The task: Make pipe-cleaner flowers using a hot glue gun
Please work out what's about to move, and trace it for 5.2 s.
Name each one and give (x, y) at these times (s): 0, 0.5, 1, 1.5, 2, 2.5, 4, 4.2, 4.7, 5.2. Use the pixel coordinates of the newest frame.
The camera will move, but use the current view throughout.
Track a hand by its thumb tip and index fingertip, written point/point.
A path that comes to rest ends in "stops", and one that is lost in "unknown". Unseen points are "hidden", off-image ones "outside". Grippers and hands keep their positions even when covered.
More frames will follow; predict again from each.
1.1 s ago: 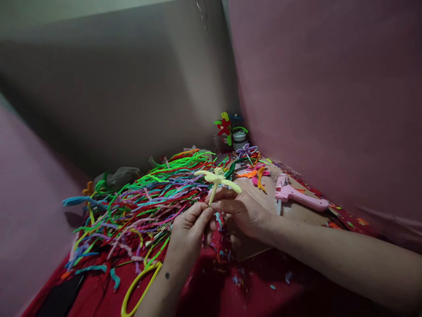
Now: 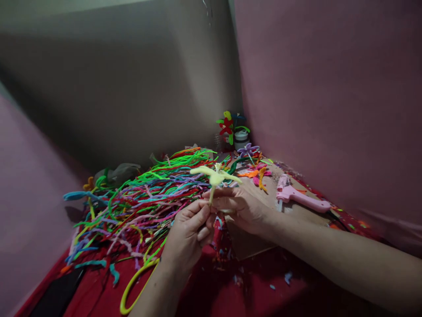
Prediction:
pale yellow pipe-cleaner flower: (216, 179) (223, 178) (216, 178) (218, 179) (219, 175) (238, 159) (254, 146) (244, 153) (232, 172) (261, 142)
small roll of tape: hidden hidden hidden hidden hidden (244, 187) (252, 173) (248, 179) (251, 175) (255, 171)
left hand: (213, 205)/(213, 211) (216, 210)/(218, 207) (214, 205)/(213, 212) (216, 206)/(214, 212) (211, 203)/(214, 211) (213, 203)/(213, 204) (222, 184)/(221, 175) (213, 181)/(214, 179) (227, 194)/(228, 191) (207, 190)/(203, 189)
right hand: (213, 205)/(208, 199) (215, 201)/(215, 199) (213, 200)/(206, 199) (213, 204)/(210, 201) (216, 197)/(213, 197) (238, 181)/(232, 179) (248, 163)/(244, 162) (241, 173)/(238, 171) (229, 194)/(226, 193) (252, 159)/(248, 156)

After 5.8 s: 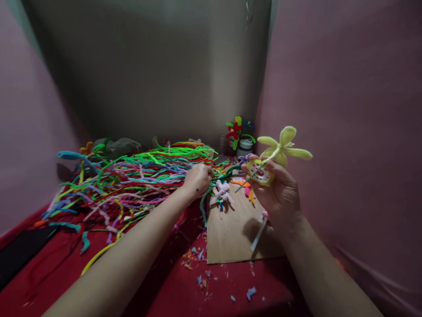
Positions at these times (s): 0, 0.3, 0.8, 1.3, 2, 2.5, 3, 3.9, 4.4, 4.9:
pale yellow pipe-cleaner flower: (280, 150) (279, 148) (253, 157) (235, 168) (234, 170) (237, 170) (236, 174) (236, 175) (231, 171) (228, 169)
dark green pipe-cleaner leaf: (224, 173) (226, 174) (215, 148) (219, 163) (220, 168) (228, 168) (226, 169) (226, 168) (219, 169) (218, 169)
small roll of tape: (260, 173) (260, 172) (245, 183) hidden hidden hidden hidden hidden hidden hidden
left hand: (212, 175)/(214, 175) (217, 177)/(216, 176) (214, 167)/(212, 171) (223, 185)/(219, 188) (223, 192)/(218, 187) (225, 193)/(222, 185) (218, 197)/(219, 184) (217, 198)/(224, 195) (214, 195)/(218, 193) (220, 194)/(220, 198)
right hand: (266, 163)/(265, 159) (267, 163)/(265, 159) (242, 175)/(240, 171) (225, 189)/(226, 186) (224, 190)/(223, 190) (225, 188)/(222, 187) (222, 191)/(221, 188) (220, 191)/(218, 190) (217, 192)/(211, 187) (220, 190)/(213, 184)

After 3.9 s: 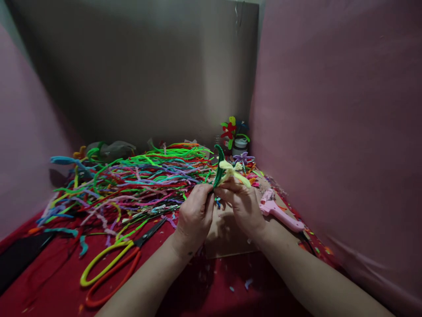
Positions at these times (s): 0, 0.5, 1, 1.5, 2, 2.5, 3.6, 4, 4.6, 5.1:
pale yellow pipe-cleaner flower: (231, 173) (226, 169) (223, 167) (225, 170) (223, 173) (224, 168) (221, 165) (223, 167) (232, 169) (227, 171)
dark green pipe-cleaner leaf: (220, 166) (215, 166) (213, 166) (218, 165) (218, 179) (219, 177) (232, 175) (230, 174) (224, 171) (219, 169)
left hand: (213, 195)/(220, 193) (210, 193)/(214, 191) (216, 191)/(217, 195) (219, 192)/(216, 203) (218, 197)/(218, 205) (213, 195)/(215, 194) (215, 196)/(217, 200) (211, 194)/(215, 200) (213, 192)/(211, 203) (211, 196)/(212, 190)
right hand: (216, 189)/(214, 187) (213, 189)/(207, 185) (216, 188)/(209, 182) (217, 190)/(214, 181) (217, 195)/(210, 179) (214, 188)/(210, 186) (215, 189)/(214, 183) (213, 189)/(210, 180) (214, 194)/(211, 185) (213, 190)/(211, 188)

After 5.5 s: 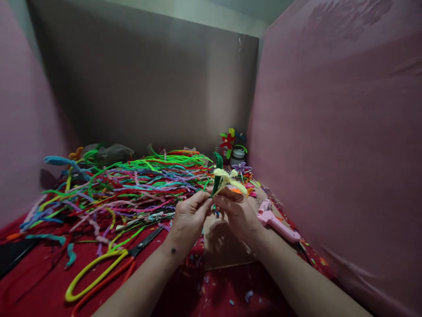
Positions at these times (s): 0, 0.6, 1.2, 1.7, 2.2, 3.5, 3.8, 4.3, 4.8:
pale yellow pipe-cleaner flower: (228, 180) (227, 180) (225, 177) (226, 178) (230, 181) (222, 174) (214, 184) stops
dark green pipe-cleaner leaf: (218, 173) (220, 178) (220, 174) (221, 180) (241, 173) (232, 180) (223, 197) (209, 214) (185, 201)
left hand: (214, 200)/(212, 211) (217, 203)/(214, 212) (219, 199)/(214, 209) (217, 200)/(213, 210) (220, 204)/(218, 214) (215, 198)/(211, 193) (221, 201)/(218, 192) (218, 206)/(216, 201) (209, 204)/(206, 197)
right hand: (215, 199)/(212, 193) (217, 203)/(212, 194) (217, 198)/(211, 193) (218, 199)/(214, 191) (218, 199)/(212, 191) (216, 196)/(212, 193) (214, 204)/(208, 201) (212, 204)/(210, 206) (210, 209)/(210, 208)

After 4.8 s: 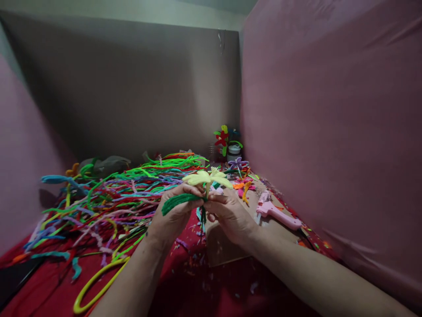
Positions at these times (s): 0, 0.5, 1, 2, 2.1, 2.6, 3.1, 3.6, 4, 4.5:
pale yellow pipe-cleaner flower: (208, 180) (220, 172) (221, 173) (222, 170) (220, 170) (221, 171) (221, 170) (223, 168) (221, 169) (219, 167)
dark green pipe-cleaner leaf: (179, 202) (203, 185) (205, 180) (200, 174) (200, 175) (204, 175) (207, 176) (217, 178) (223, 180) (231, 184)
left hand: (203, 201)/(200, 195) (206, 193)/(203, 185) (212, 199)/(214, 206) (217, 201)/(216, 201) (216, 203)/(215, 203) (213, 198)/(208, 210) (213, 197)/(209, 212) (217, 200)/(217, 211) (213, 198)/(216, 204) (215, 198)/(213, 209)
right hand: (205, 206)/(205, 205) (212, 195)/(209, 192) (213, 194)/(208, 195) (214, 194)/(212, 191) (214, 194)/(211, 191) (212, 195)/(209, 192) (214, 197)/(207, 191) (215, 195)/(211, 190) (213, 195)/(207, 192) (215, 196)/(207, 191)

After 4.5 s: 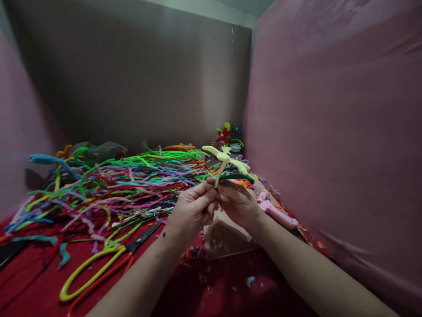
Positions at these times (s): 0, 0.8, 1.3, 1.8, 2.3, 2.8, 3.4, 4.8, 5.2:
dark green pipe-cleaner leaf: (236, 178) (240, 185) (240, 183) (234, 185) (235, 176) (213, 164) (207, 164) (211, 169) (216, 173)
left hand: (219, 191)/(216, 201) (216, 194)/(220, 193) (217, 189)/(215, 198) (209, 196)/(216, 194) (217, 188)/(212, 198) (216, 195)/(217, 204) (215, 193)/(216, 199) (215, 191)/(213, 196) (215, 194)/(215, 201)

